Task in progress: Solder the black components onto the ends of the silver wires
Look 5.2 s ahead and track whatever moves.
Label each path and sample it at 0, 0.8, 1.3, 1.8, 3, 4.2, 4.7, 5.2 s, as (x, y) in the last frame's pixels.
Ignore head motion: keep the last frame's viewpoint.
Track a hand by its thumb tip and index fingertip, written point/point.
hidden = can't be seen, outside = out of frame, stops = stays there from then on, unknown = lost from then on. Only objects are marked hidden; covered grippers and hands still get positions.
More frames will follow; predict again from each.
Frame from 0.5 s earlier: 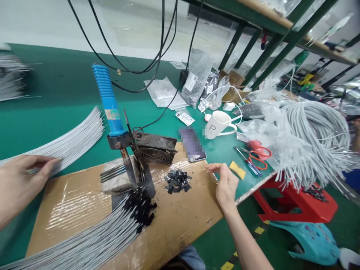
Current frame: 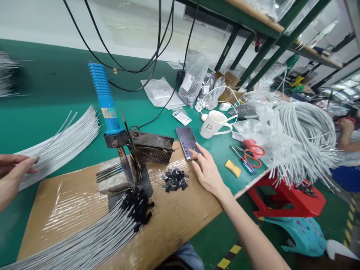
thin solder wire: (213, 181) (212, 185) (208, 190) (192, 204) (159, 229) (161, 210) (161, 217) (162, 217)
pair of silver wires: hidden outside outside outside outside (9, 248) (6, 247) (5, 247)
right hand: (193, 163)/(189, 161) (223, 177)/(210, 179) (214, 180)/(206, 185) (193, 202)/(188, 217) (130, 242)/(141, 249) (150, 207)/(141, 215) (137, 217)/(132, 218) (139, 218)/(135, 220)

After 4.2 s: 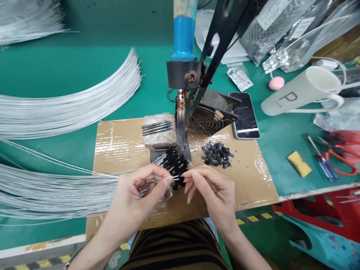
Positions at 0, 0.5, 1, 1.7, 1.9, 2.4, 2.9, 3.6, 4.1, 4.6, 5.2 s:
thin solder wire: (207, 182) (207, 189) (207, 189) (207, 188) (207, 188) (206, 188) (208, 189) (209, 189) (211, 188) (208, 188) (231, 189)
left hand: (172, 178)/(171, 185) (172, 178)/(171, 185) (173, 180)/(171, 188) (175, 179)/(175, 188) (174, 180)/(174, 189) (172, 181)/(173, 186) (172, 178)/(172, 183) (173, 179)/(175, 185) (174, 180)/(175, 187) (173, 179)/(174, 185) (173, 176)/(174, 176)
right hand: (194, 174)/(183, 178) (180, 179)/(174, 177) (181, 180)/(176, 180) (185, 178)/(181, 183) (184, 178)/(180, 181) (184, 178)/(180, 180) (182, 178)/(178, 177) (184, 178)/(181, 180) (187, 179)/(184, 184) (186, 177)/(183, 179) (210, 161)/(206, 156)

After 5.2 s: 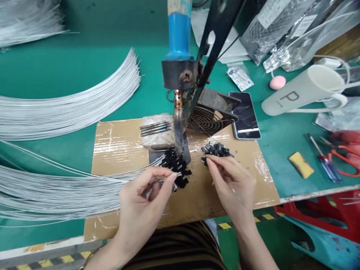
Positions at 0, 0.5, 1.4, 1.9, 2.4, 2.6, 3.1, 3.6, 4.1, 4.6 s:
thin solder wire: (231, 191) (231, 196) (229, 187) (219, 188) (218, 187) (222, 198) (217, 193) (214, 190) (215, 187) (216, 187)
pair of silver wires: (76, 170) (76, 170) (76, 169) (79, 166) (81, 164) (81, 164) (82, 162) (82, 158) (81, 156) (80, 156)
small black component: (205, 160) (206, 162) (199, 173) (184, 176) (183, 177) (182, 174) (181, 169) (180, 162) (179, 157) (179, 157)
left hand: (171, 178)/(172, 178) (172, 178)/(173, 180) (170, 176)/(170, 177) (177, 180)/(181, 184) (176, 179)/(179, 183) (176, 176)/(178, 182) (175, 169)/(176, 174) (174, 164)/(176, 166) (173, 159)/(173, 162) (173, 159)/(174, 162)
right hand: (209, 162)/(205, 157) (207, 162)/(206, 161) (200, 170)/(200, 171) (188, 172)/(187, 173) (188, 173)/(186, 174) (203, 171)/(187, 164) (211, 172)/(209, 189) (193, 171)/(199, 180) (192, 167)/(198, 175) (192, 167)/(198, 176)

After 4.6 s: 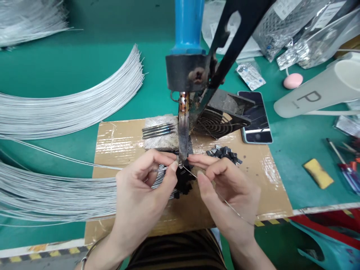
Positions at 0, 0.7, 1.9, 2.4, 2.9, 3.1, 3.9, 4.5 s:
thin solder wire: (224, 200) (224, 200) (221, 203) (221, 204) (219, 206) stops
right hand: (197, 175)/(204, 186) (197, 176)/(203, 187) (196, 175)/(203, 188) (195, 176)/(200, 187) (195, 177)/(198, 188) stops

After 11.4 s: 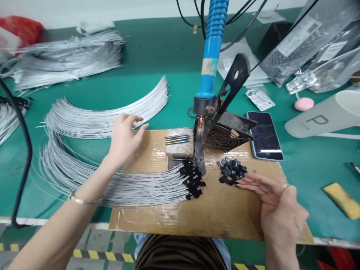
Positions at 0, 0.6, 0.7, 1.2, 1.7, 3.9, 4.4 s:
thin solder wire: (267, 191) (266, 188) (266, 188) (266, 191) (255, 191) (220, 201) (222, 206)
pair of silver wires: hidden (119, 122) (117, 122) (109, 129) (107, 150) (121, 185) (137, 168)
left hand: (147, 125)/(145, 122) (140, 115)/(138, 116) (136, 114)/(135, 116) (131, 123)/(128, 124) (133, 147)/(128, 152) unknown
right hand: (292, 186)/(252, 178) (285, 181)/(253, 178) (284, 181)/(253, 178) (278, 182)/(253, 182) (258, 190)/(245, 183) (201, 196)/(205, 208) (196, 194)/(198, 202)

